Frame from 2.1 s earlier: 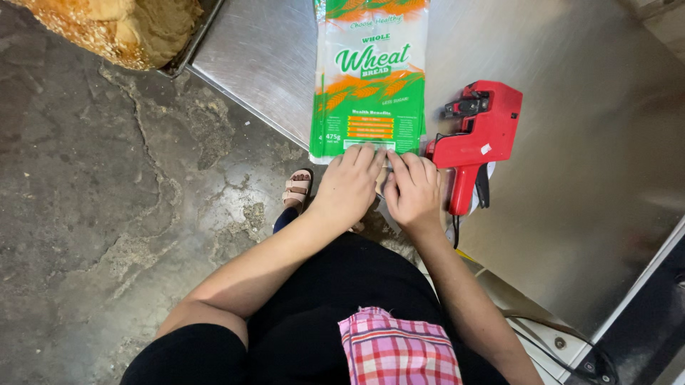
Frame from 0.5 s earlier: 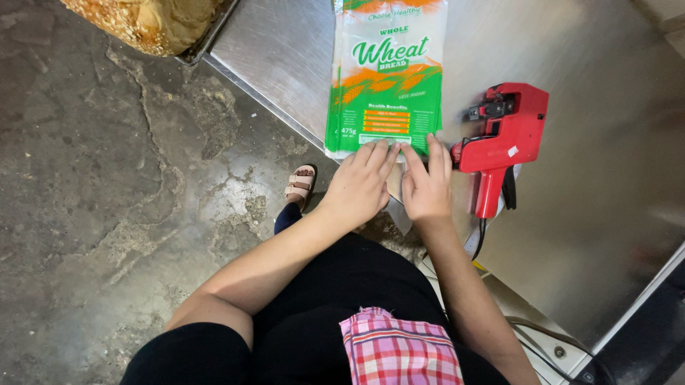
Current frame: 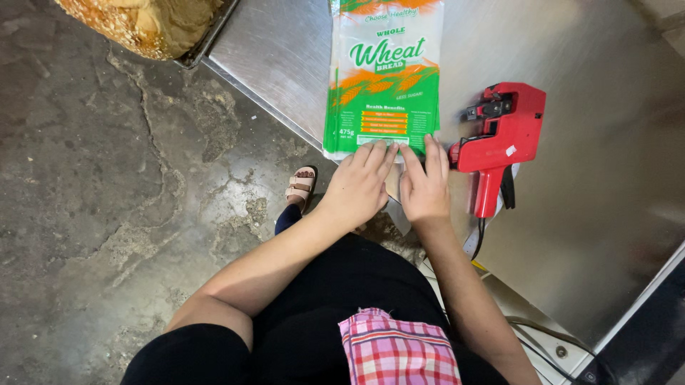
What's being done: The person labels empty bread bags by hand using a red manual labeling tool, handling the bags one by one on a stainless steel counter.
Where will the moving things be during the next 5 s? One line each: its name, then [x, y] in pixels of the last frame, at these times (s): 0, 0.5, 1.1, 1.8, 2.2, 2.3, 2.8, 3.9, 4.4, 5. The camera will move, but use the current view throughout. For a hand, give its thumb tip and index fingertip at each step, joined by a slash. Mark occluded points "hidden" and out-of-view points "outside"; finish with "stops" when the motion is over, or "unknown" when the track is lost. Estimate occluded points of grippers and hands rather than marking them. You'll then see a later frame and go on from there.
red price labeling gun: [505, 135] [505, 135] [505, 135] [505, 135] [505, 135] [505, 135] [505, 135] [445, 192] [434, 180] [453, 227]
stack of green wheat bread bags: [386, 45] [386, 45] [386, 45] [386, 45] [386, 45] [386, 45] [386, 45] [386, 45] [386, 45] [367, 60]
left hand: [382, 186]/[393, 142] [381, 187]/[394, 143] [382, 186]/[392, 143] [383, 188]/[393, 145] [383, 187]/[394, 145] [383, 188]/[394, 145] [378, 191]/[393, 148] [431, 166]/[456, 119] [418, 167]/[435, 126] [331, 182]/[346, 114]
right hand: [408, 172]/[404, 145] [407, 171]/[406, 148] [406, 175]/[402, 150] [405, 176]/[402, 150] [406, 175]/[406, 151] [408, 174]/[406, 151] [444, 186]/[455, 173] [421, 236]/[429, 217] [407, 229]/[419, 210] [432, 262]/[436, 249]

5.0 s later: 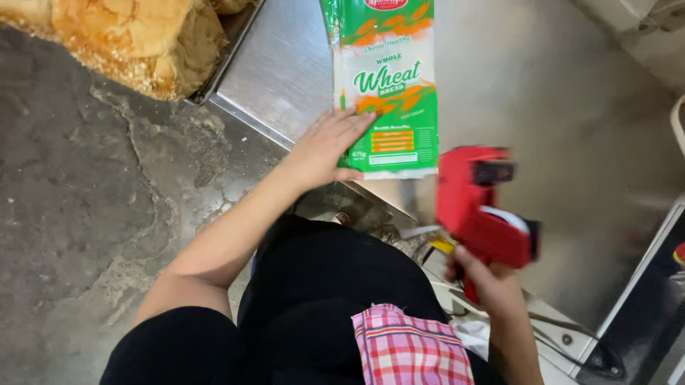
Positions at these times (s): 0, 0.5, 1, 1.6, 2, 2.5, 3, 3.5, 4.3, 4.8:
red price labeling gun: [477, 214] [460, 233] [479, 234] [496, 231] [498, 233] [499, 230] [471, 226] [478, 240] [462, 226] [483, 232]
left hand: [359, 181]/[373, 117] [368, 189]/[376, 125] [371, 191]/[380, 145] [367, 190]/[379, 166] [369, 177]/[374, 167] [387, 156]/[384, 151] [367, 163]/[381, 158] [376, 190]/[380, 173] [379, 149]/[375, 144] [382, 180]/[378, 175]
right hand: [461, 249]/[462, 236] [452, 279]/[447, 268] [471, 278]/[456, 261] [480, 271]/[459, 251] [480, 273]/[460, 254] [482, 271]/[462, 252] [456, 265]/[444, 248] [460, 280]/[462, 262] [450, 267]/[444, 249] [467, 276]/[459, 264]

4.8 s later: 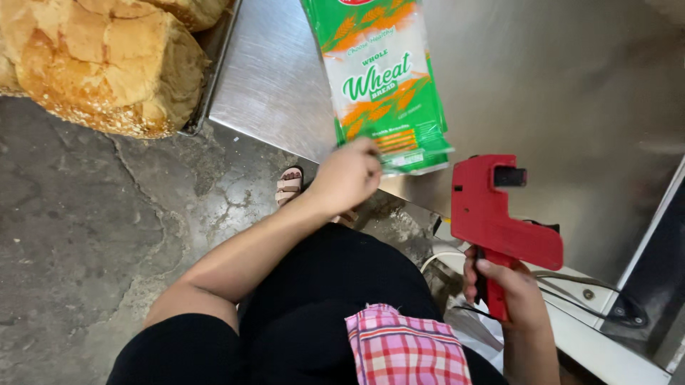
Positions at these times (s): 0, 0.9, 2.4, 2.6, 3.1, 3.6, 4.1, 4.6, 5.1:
red price labeling gun: [492, 222] [435, 226] [476, 229] [489, 227] [485, 246] [493, 235] [482, 226] [444, 201] [499, 223]
stack of green wheat bread bags: [374, 65] [377, 71] [376, 65] [379, 72] [403, 69] [399, 72] [377, 58] [385, 66] [381, 67]
left hand: [381, 180]/[377, 175] [375, 175]/[379, 164] [381, 182]/[379, 174] [384, 173]/[373, 168] [409, 196]/[406, 181] [402, 162]/[395, 157] [385, 170]/[380, 160] [377, 146]/[379, 137] [389, 174]/[381, 167]
right hand: [480, 268]/[471, 255] [438, 269]/[449, 242] [463, 273]/[464, 254] [479, 273]/[466, 259] [480, 289]/[481, 266] [487, 277]/[464, 262] [462, 268]/[459, 254] [432, 247]/[437, 227] [483, 266]/[467, 253]

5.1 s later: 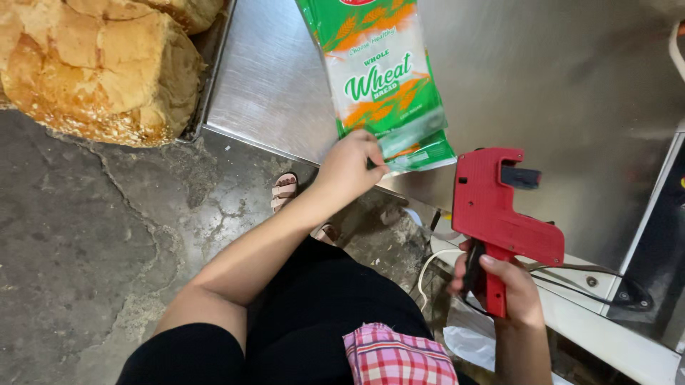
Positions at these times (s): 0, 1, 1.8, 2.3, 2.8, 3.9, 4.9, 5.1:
red price labeling gun: [496, 216] [489, 213] [485, 219] [471, 213] [454, 216] [418, 190] [429, 203] [445, 201]
left hand: [386, 172]/[378, 165] [391, 170]/[378, 163] [384, 175]/[380, 167] [382, 153]/[376, 147] [369, 149]/[385, 139] [371, 185]/[375, 144] [373, 179]/[372, 146] [377, 173]/[371, 146]
right hand: [483, 260]/[465, 248] [476, 259]/[460, 247] [475, 263]/[461, 250] [487, 263]/[453, 253] [444, 264]/[440, 231] [419, 241]/[422, 226] [425, 246]/[427, 230] [456, 248]/[447, 244]

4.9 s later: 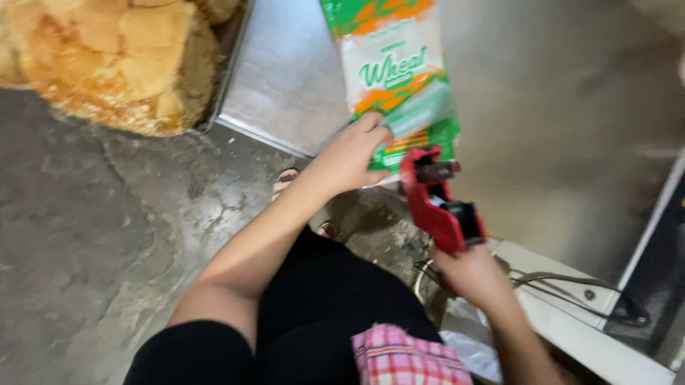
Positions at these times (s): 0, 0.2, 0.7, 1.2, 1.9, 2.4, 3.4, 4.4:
red price labeling gun: [439, 203] [455, 202] [452, 204] [497, 199] [516, 148] [516, 148] [517, 147] [527, 214]
left hand: [382, 177]/[384, 144] [387, 171]/[383, 143] [402, 173]/[386, 147] [403, 168]/[387, 146] [403, 177]/[388, 143] [400, 182]/[388, 145] [383, 183]/[389, 155] [381, 163]/[380, 154]
right hand: [431, 246]/[433, 230] [462, 249]/[452, 245] [473, 241]/[445, 247] [482, 233]/[470, 228] [421, 181]/[407, 181] [422, 172]/[417, 169] [489, 188]/[513, 175] [507, 265]/[479, 258]

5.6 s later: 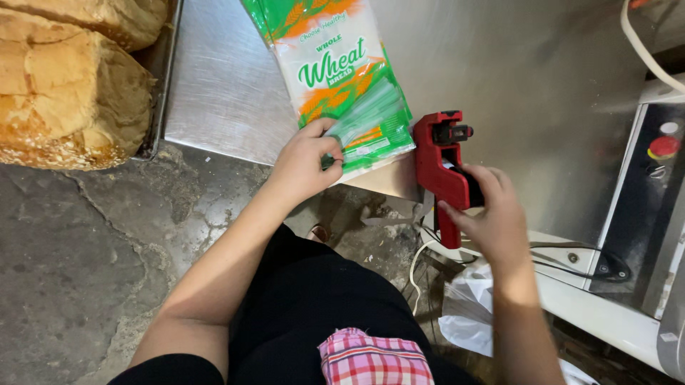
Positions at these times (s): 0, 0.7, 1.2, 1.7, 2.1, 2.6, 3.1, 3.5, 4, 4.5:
red price labeling gun: [444, 171] [440, 166] [447, 161] [453, 163] [442, 181] [421, 211] [447, 204] [391, 183] [464, 213] [456, 213]
left hand: [338, 165]/[335, 158] [337, 163]/[334, 157] [339, 164]/[335, 159] [328, 138]/[330, 130] [323, 147]/[339, 136] [341, 173]/[343, 146] [336, 154]/[335, 149] [329, 150]/[340, 141] [341, 167]/[339, 140] [338, 147]/[335, 136]
right hand: [444, 201]/[475, 163] [451, 207]/[452, 164] [448, 205]/[457, 155] [455, 202]/[449, 188] [451, 223]/[429, 210] [427, 247]/[428, 232] [460, 246]/[432, 232] [395, 231]/[402, 216] [466, 251]/[448, 244] [465, 250]/[439, 243]

